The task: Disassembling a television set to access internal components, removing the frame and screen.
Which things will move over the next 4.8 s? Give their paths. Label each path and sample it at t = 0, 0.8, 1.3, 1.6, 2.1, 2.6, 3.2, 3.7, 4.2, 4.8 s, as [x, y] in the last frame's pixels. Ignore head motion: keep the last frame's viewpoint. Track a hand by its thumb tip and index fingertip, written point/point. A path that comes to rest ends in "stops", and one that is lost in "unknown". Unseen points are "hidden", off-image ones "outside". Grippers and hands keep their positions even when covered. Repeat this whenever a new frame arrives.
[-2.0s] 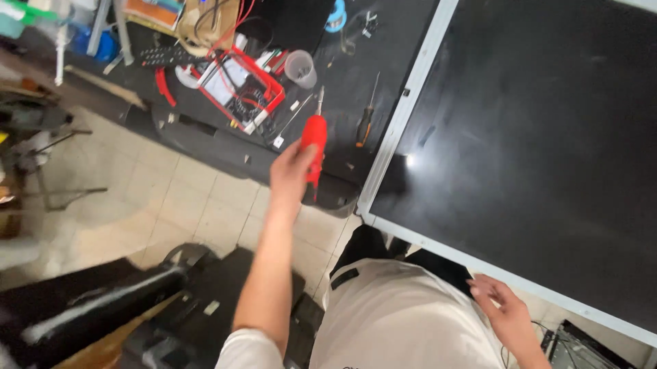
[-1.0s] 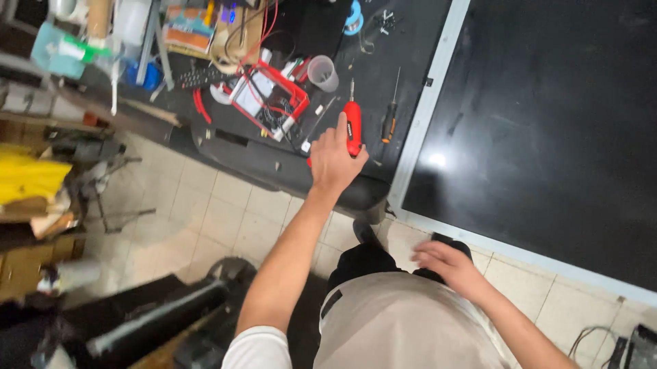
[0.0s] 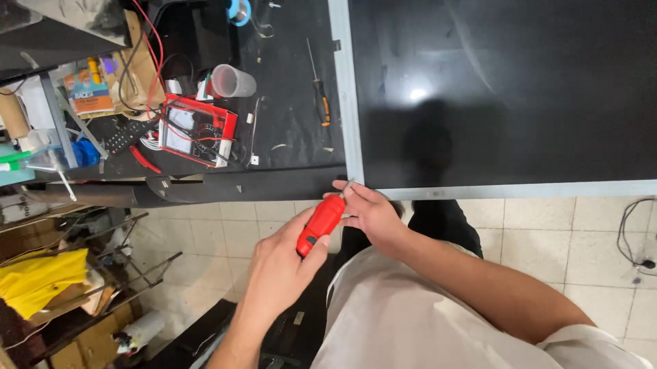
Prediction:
red electric screwdriver: [320, 225] [333, 210] [339, 202] [339, 201] [338, 201] [336, 201] [332, 201] [311, 154] [314, 107] hidden
left hand: [323, 238]/[324, 206] [345, 226]/[327, 198] [345, 216]/[325, 196] [343, 216]/[324, 195] [341, 215]/[322, 195] [339, 216]/[321, 194] [336, 218]/[319, 199] [319, 168]/[298, 151] [321, 124]/[300, 107] [348, 102]/[326, 101]
right hand: [347, 188]/[333, 185] [347, 206]/[337, 211] [352, 181]/[357, 178] [354, 182]/[358, 181] [352, 180]/[360, 182] [350, 181]/[359, 182] [351, 182]/[358, 183] [351, 177]/[357, 181] [373, 170]/[370, 169] [363, 128]/[363, 121]

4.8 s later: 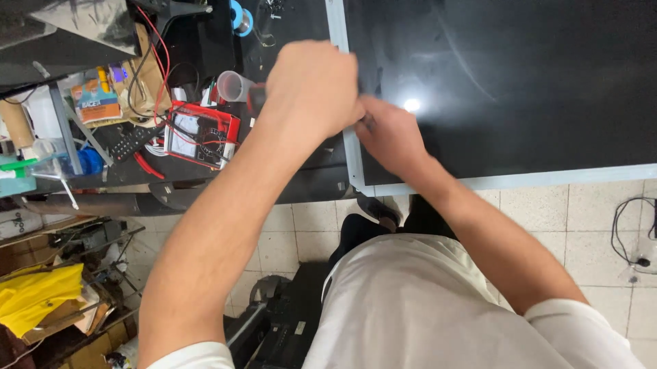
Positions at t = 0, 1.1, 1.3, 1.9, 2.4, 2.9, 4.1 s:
red electric screwdriver: hidden [334, 89] [332, 86] [329, 86] [328, 87] [309, 78] outside
left hand: [351, 99]/[330, 98] [329, 95]/[309, 101] [324, 95]/[307, 102] [326, 96]/[310, 100] [328, 97]/[308, 103] [316, 82]/[294, 89] outside/[280, 4]
right hand: [364, 126]/[364, 119] [351, 101]/[357, 105] [353, 103]/[359, 109] [350, 104]/[354, 109] [349, 102]/[351, 106] [347, 101]/[350, 104] [378, 15]/[373, 16]

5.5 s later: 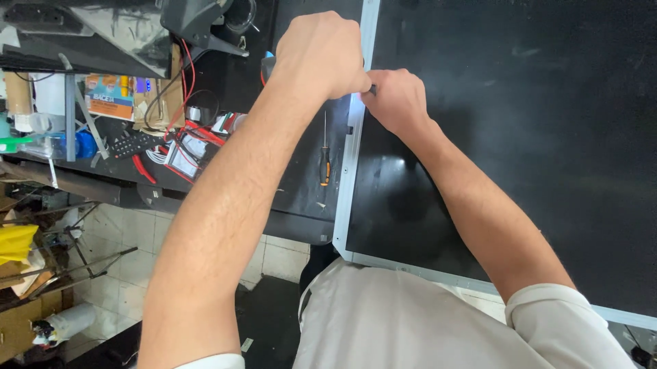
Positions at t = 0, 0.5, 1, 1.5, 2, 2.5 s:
red electric screwdriver: hidden hidden hidden hidden [343, 51] outside
left hand: [355, 82]/[341, 76] [350, 83]/[336, 77] [351, 83]/[340, 73] [338, 82]/[333, 79] [341, 61]/[317, 61] outside
right hand: [373, 92]/[379, 100] [371, 88]/[381, 96] [368, 87]/[374, 97] [377, 92]/[383, 95] [369, 89]/[366, 93] [374, 69]/[375, 76]

